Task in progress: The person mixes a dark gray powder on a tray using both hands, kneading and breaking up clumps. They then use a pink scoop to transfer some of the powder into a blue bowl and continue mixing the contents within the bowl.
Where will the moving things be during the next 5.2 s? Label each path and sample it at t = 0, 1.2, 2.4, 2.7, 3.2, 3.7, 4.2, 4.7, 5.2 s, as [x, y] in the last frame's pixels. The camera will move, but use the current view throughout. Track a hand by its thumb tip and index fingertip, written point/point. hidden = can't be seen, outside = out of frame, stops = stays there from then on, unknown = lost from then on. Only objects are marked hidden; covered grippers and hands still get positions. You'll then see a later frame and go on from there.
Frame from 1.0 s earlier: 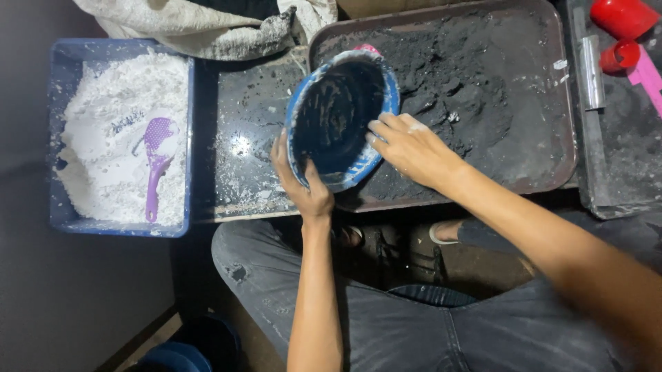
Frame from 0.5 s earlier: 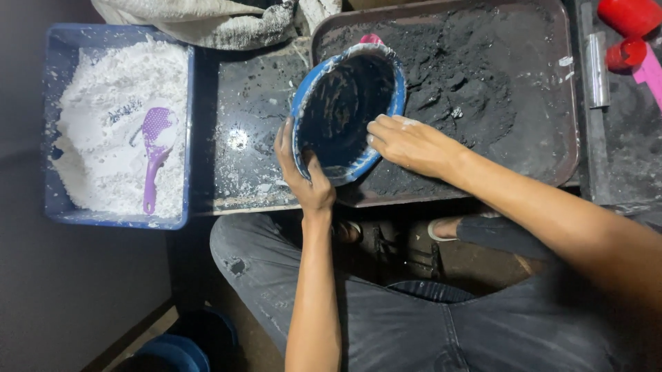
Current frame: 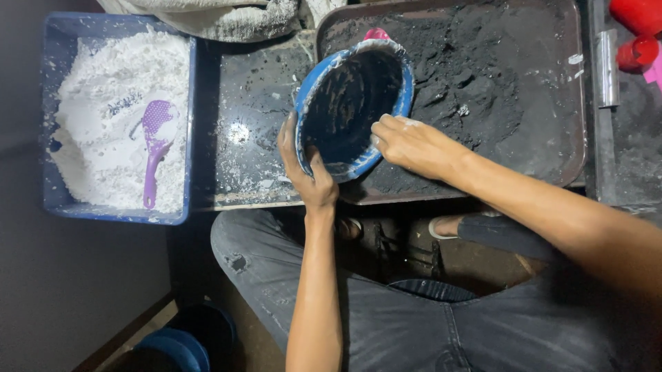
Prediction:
left hand: [308, 149]/[291, 117] [302, 146]/[282, 115] [309, 143]/[282, 115] [309, 144]/[287, 113] [304, 145]/[286, 112] [305, 144]/[288, 112] [301, 146]/[281, 113] [290, 147]/[284, 110] [283, 148]/[281, 110]
right hand: [386, 140]/[386, 144] [396, 151]/[390, 150] [409, 129]/[404, 119] [385, 158]/[374, 147] [383, 158]/[378, 150] [380, 156]/[381, 155] [403, 152]/[404, 150] [408, 131]/[407, 118] [341, 183]/[331, 162]

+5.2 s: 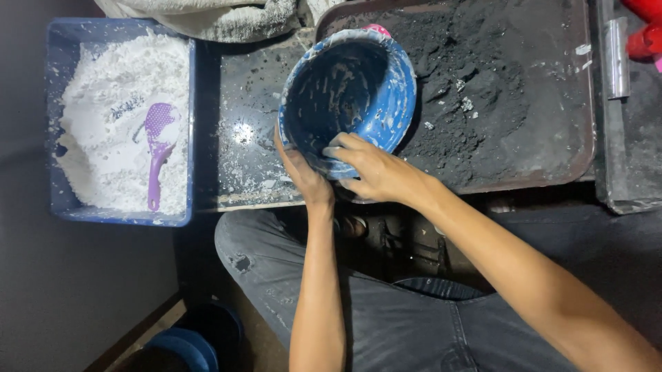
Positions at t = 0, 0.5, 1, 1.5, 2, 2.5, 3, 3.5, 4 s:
left hand: [281, 150]/[279, 112] [288, 150]/[280, 110] [286, 147]/[283, 110] [286, 147]/[283, 111] [282, 150]/[278, 112] [288, 151]/[278, 118] [289, 152]/[279, 117] [287, 145]/[285, 116] [289, 140]/[296, 113]
right hand: [342, 184]/[331, 163] [341, 184]/[342, 174] [340, 184]/[338, 169] [341, 184]/[345, 171] [376, 169]/[387, 162] [482, 91]/[482, 83] [485, 79]/[494, 77] [391, 75]/[389, 62] [366, 34]/[371, 28]

